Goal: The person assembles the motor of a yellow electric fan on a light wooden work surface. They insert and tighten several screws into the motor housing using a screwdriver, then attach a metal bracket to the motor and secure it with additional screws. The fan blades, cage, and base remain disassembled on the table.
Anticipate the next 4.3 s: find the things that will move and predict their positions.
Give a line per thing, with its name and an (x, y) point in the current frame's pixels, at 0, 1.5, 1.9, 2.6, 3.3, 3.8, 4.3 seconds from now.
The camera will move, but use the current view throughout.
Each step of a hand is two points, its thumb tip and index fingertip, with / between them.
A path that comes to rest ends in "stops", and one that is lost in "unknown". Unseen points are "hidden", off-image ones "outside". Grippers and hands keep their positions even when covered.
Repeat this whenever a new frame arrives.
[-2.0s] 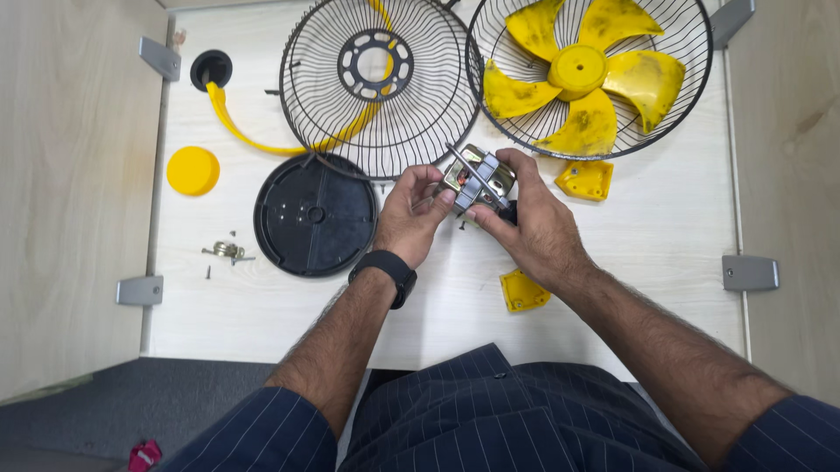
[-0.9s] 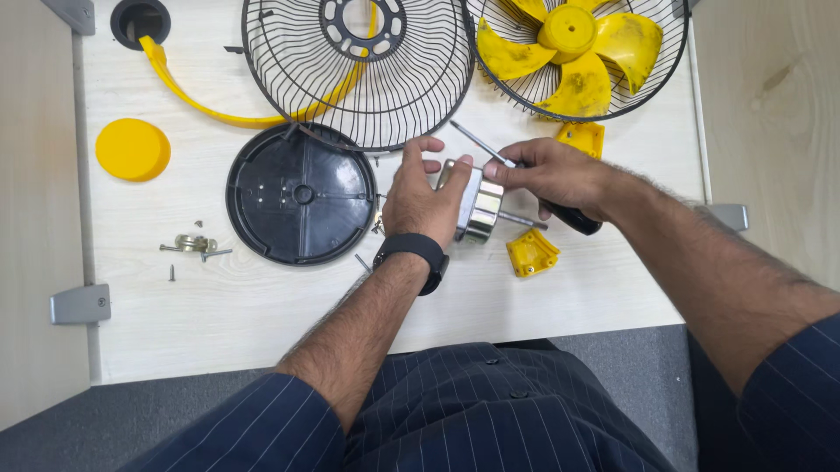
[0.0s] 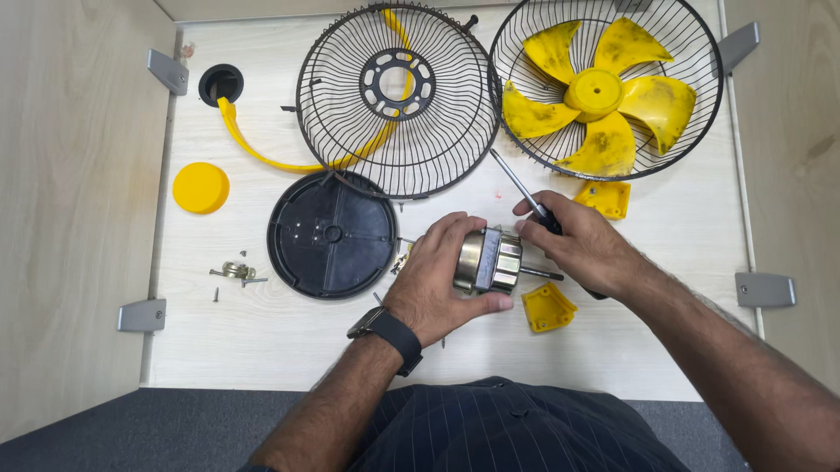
metal fan motor: (490, 261) (475, 253) stops
black-handled screwdriver: (542, 214) (583, 253) (573, 259) (580, 255) (580, 219) (584, 216) (585, 225)
left hand: (507, 303)/(482, 224) (485, 294)/(469, 215) stops
right hand: (521, 223)/(522, 218) (575, 273)/(574, 248) (564, 277)/(563, 251) (570, 275)/(567, 247) (594, 250)/(588, 212) (608, 244)/(621, 218) (615, 246)/(625, 230)

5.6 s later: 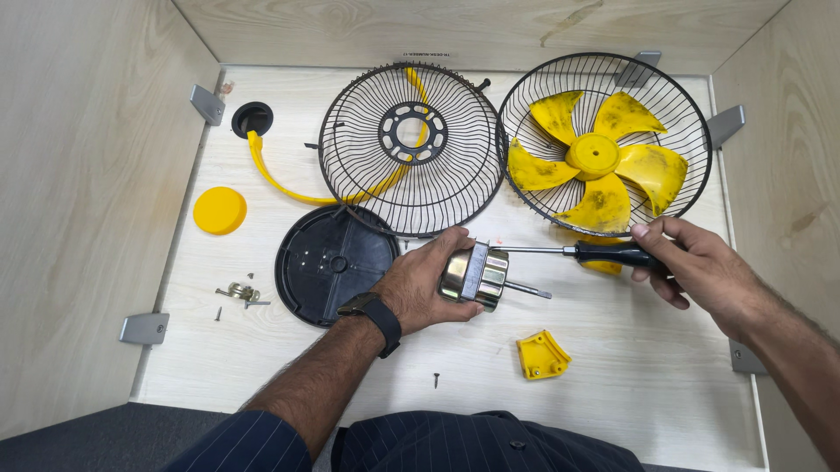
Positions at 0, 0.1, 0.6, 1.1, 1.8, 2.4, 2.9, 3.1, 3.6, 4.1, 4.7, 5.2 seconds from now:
left hand: (479, 313)/(469, 238) (479, 312)/(469, 237) (481, 307)/(469, 236) (481, 305)/(471, 235) (485, 304)/(468, 238) (487, 311)/(469, 245) (485, 315)/(471, 247) (486, 315)/(470, 247) (468, 254)/(468, 244) (464, 249)/(462, 243) (459, 252)/(455, 249) (455, 252)/(452, 248)
right hand: (644, 233)/(636, 254) (640, 236)/(639, 245) (637, 233)/(642, 245) (662, 234)/(657, 259) (655, 234)/(643, 268) (639, 252)/(638, 248) (638, 248)/(644, 237) (640, 239)/(640, 263) (624, 262)/(630, 256) (621, 267)/(619, 254) (628, 258)/(631, 258) (623, 261)/(629, 254)

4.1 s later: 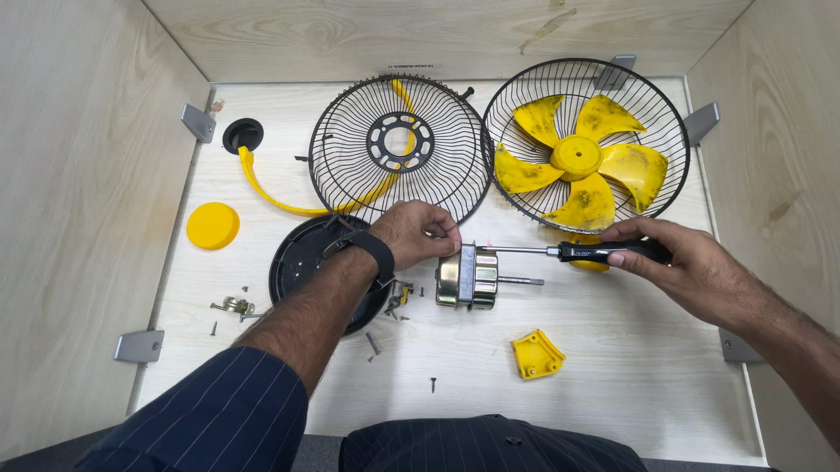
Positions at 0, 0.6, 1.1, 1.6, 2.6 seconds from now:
right hand: (608, 260)/(606, 248) (615, 252)/(619, 254) (610, 255)/(616, 250) (618, 262)/(629, 255) (605, 247)/(610, 268)

